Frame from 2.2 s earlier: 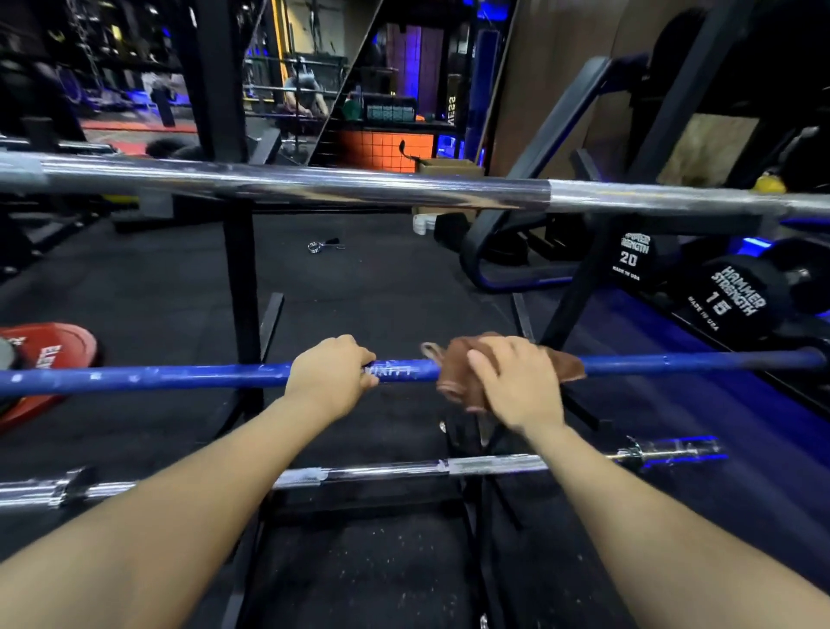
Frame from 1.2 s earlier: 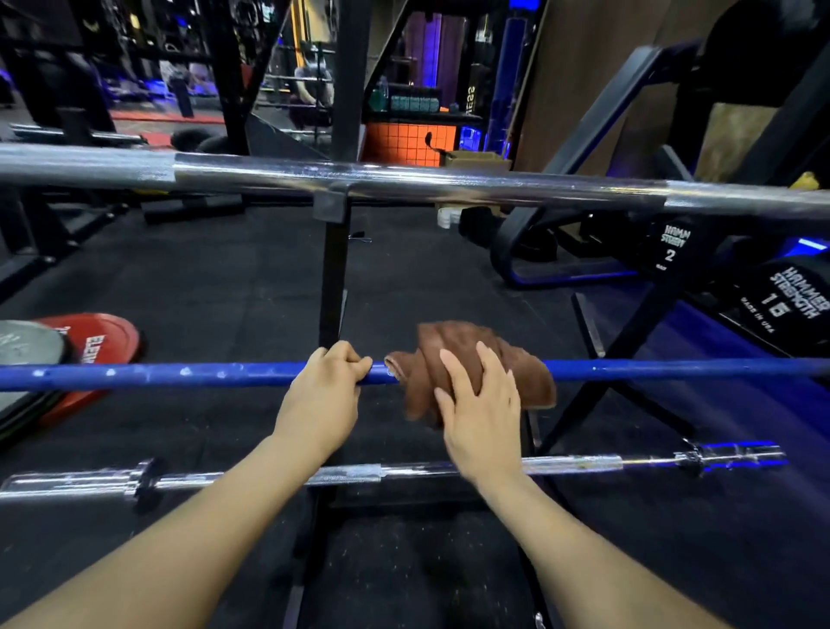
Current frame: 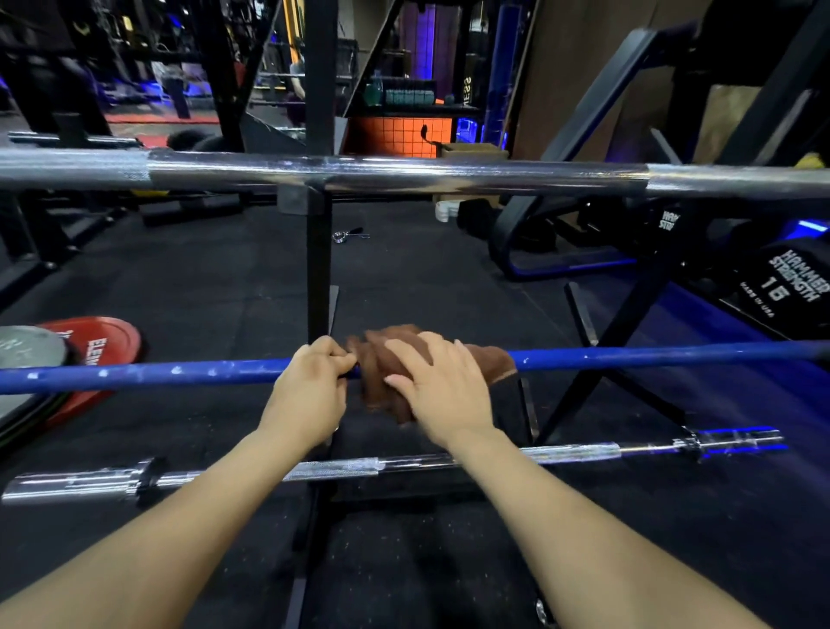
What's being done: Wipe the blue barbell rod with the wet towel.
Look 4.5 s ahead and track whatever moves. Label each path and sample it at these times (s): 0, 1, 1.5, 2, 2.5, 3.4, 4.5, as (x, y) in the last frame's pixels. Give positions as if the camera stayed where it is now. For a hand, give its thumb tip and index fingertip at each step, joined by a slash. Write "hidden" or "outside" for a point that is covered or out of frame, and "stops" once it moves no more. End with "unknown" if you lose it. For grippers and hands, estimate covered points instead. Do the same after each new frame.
brown towel: (423, 368) (426, 369) (372, 371) (370, 371) (364, 373) (349, 374) (329, 377)
left hand: (338, 371)/(354, 352) (340, 364)/(355, 353) (288, 361)/(301, 348) (257, 365)/(256, 359) stops
right hand: (394, 373)/(398, 348) (404, 371)/(405, 340) (339, 379)/(337, 336) (327, 365)/(337, 335) (338, 368)/(337, 344) (333, 373)/(339, 360) (324, 390)/(318, 381)

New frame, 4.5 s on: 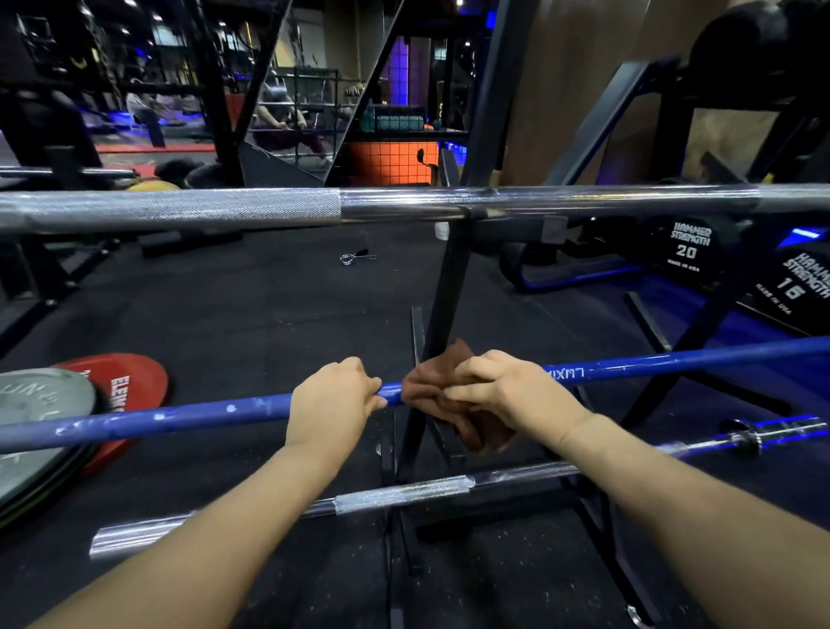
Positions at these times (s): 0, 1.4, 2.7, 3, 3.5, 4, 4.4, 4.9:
brown towel: (456, 396) (376, 400) (338, 406) (335, 409) (306, 411) (279, 406) stops
left hand: (384, 387)/(371, 383) (317, 404)/(306, 383) (267, 411)/(253, 402) (263, 413)/(249, 403) (262, 407)/(255, 397) (202, 403)/(228, 380) (379, 383)/(344, 381) (349, 388)/(314, 401)
right hand: (458, 409)/(441, 401) (366, 395)/(367, 382) (322, 410)/(335, 366) (330, 413)/(328, 366) (306, 419)/(303, 375) (269, 392)/(288, 364) (383, 408)/(380, 379) (384, 389)/(385, 381)

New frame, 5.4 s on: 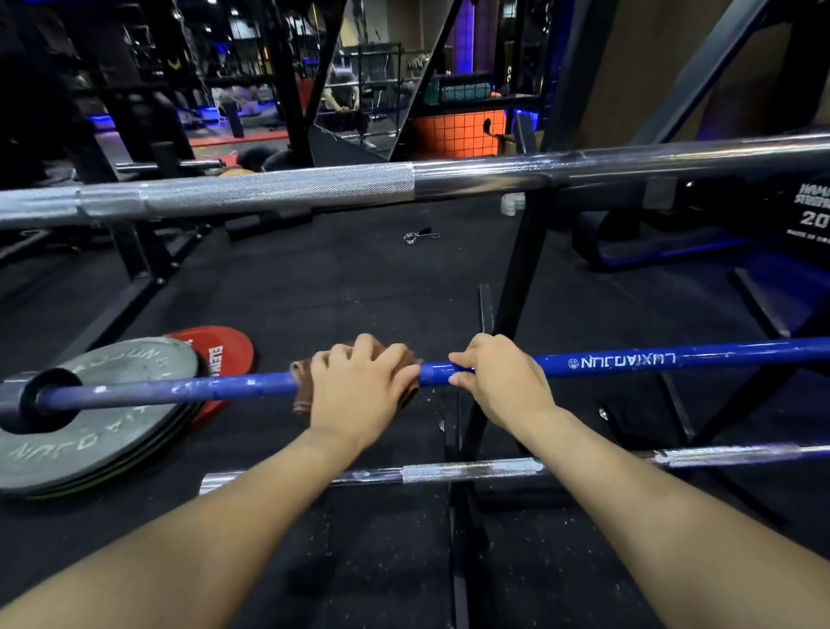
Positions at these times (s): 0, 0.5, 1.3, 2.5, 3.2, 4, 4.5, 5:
brown towel: (353, 381) (333, 379) (359, 373) (365, 375) (340, 381) (264, 387) (248, 386) (281, 386)
left hand: (414, 366)/(393, 367) (385, 377)/(366, 369) (399, 326)/(384, 347) (417, 384)/(398, 356) (392, 372)/(367, 362) (294, 383)/(281, 372) (274, 388)/(266, 376) (315, 377)/(302, 370)
right hand: (452, 367)/(455, 362) (460, 366)/(465, 365) (457, 363)/(460, 358) (457, 389)/(457, 363) (415, 383)/(404, 367) (398, 379)/(390, 366) (352, 372)/(370, 363) (356, 371)/(374, 356)

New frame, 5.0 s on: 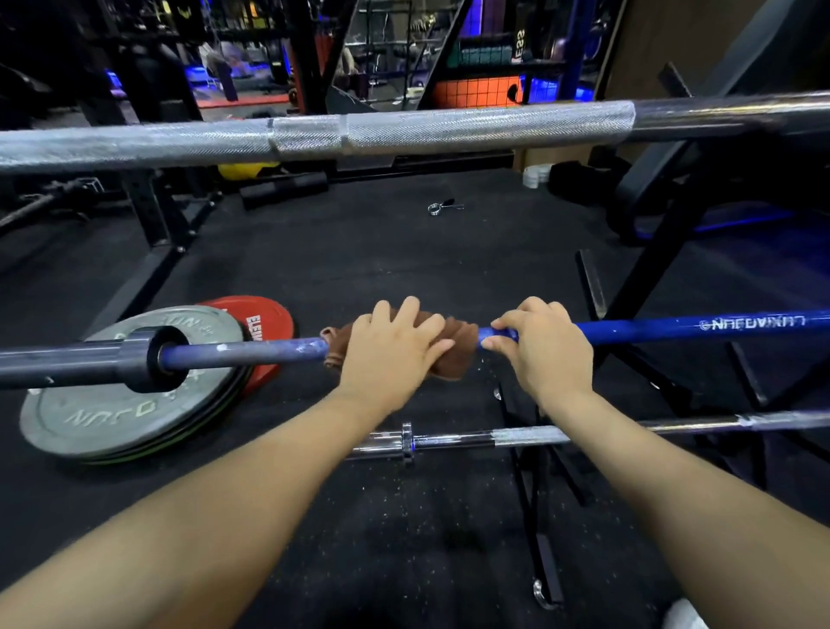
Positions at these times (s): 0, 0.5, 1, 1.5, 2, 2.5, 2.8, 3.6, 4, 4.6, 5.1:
brown towel: (402, 348) (374, 339) (395, 345) (343, 350) (291, 354) (312, 354) (291, 354) (311, 347) (273, 351) (276, 353) (258, 354)
left hand: (442, 339)/(419, 332) (418, 305)/(400, 315) (435, 340)/(415, 336) (393, 345)/(370, 335) (329, 356)/(311, 342) (361, 343)/(349, 317) (345, 343)/(322, 336) (351, 318)/(345, 319) (309, 343)/(309, 338) (319, 336)/(319, 336) (294, 342)/(297, 338)
right hand: (483, 333)/(494, 319) (482, 330)/(493, 318) (480, 332)/(489, 318) (482, 330)/(491, 321) (453, 346)/(460, 317) (415, 345)/(423, 323) (407, 339)/(422, 323) stops

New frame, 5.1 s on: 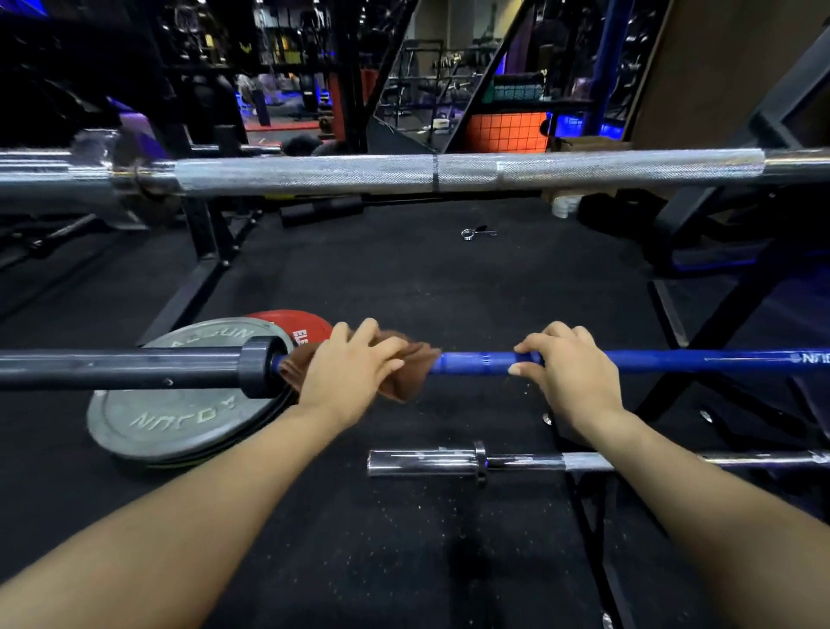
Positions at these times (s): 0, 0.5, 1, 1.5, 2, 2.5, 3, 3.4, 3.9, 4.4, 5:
brown towel: (361, 366) (351, 363) (380, 368) (380, 369) (339, 367) (367, 363) (356, 358) (400, 361) (407, 364) (415, 360) (430, 464)
left hand: (398, 356)/(393, 352) (385, 370)/(364, 339) (415, 356)/(401, 349) (425, 349)/(400, 341) (375, 349)/(360, 349) (400, 369)/(390, 350) (370, 375)/(376, 346) (422, 366)/(426, 345) (448, 338)/(437, 340) (384, 307)/(413, 317) (380, 388)/(393, 391)
right hand: (508, 358)/(514, 342) (458, 359)/(460, 338) (459, 359)/(462, 341) (459, 357)/(459, 340) (454, 358)/(455, 341) (458, 356)/(458, 340) (459, 358)/(457, 341) (459, 359)/(460, 343) (465, 355)/(466, 349) (440, 347)/(440, 343) (489, 404)/(458, 380)

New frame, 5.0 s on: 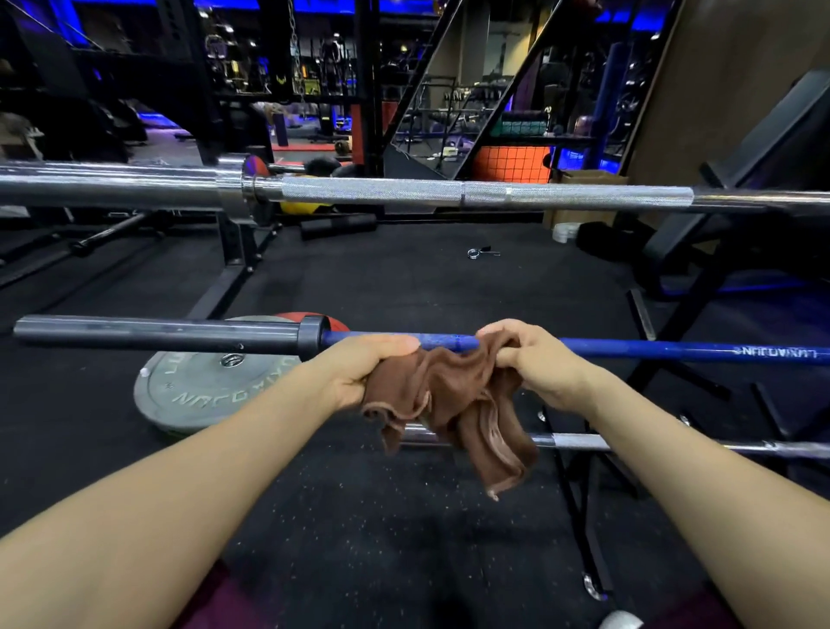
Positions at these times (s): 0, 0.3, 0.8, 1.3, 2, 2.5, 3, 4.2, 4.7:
brown towel: (451, 405) (423, 390) (492, 435) (446, 428) (449, 449) (467, 425) (427, 344) (424, 345) (460, 340)
left hand: (417, 347)/(426, 350) (432, 322)/(440, 333) (455, 420)/(445, 397) (422, 357)/(437, 367) (409, 430)/(408, 396) (458, 365)/(462, 366) (422, 323)/(423, 311) (437, 367)/(449, 316) (469, 363)/(482, 316)
right hand: (496, 364)/(474, 345) (444, 435)/(423, 389) (484, 377)/(483, 385) (470, 418)/(463, 414) (481, 436)/(486, 425) (457, 355)/(472, 372) (477, 336)/(471, 329) (498, 345)/(492, 327) (508, 349)/(511, 339)

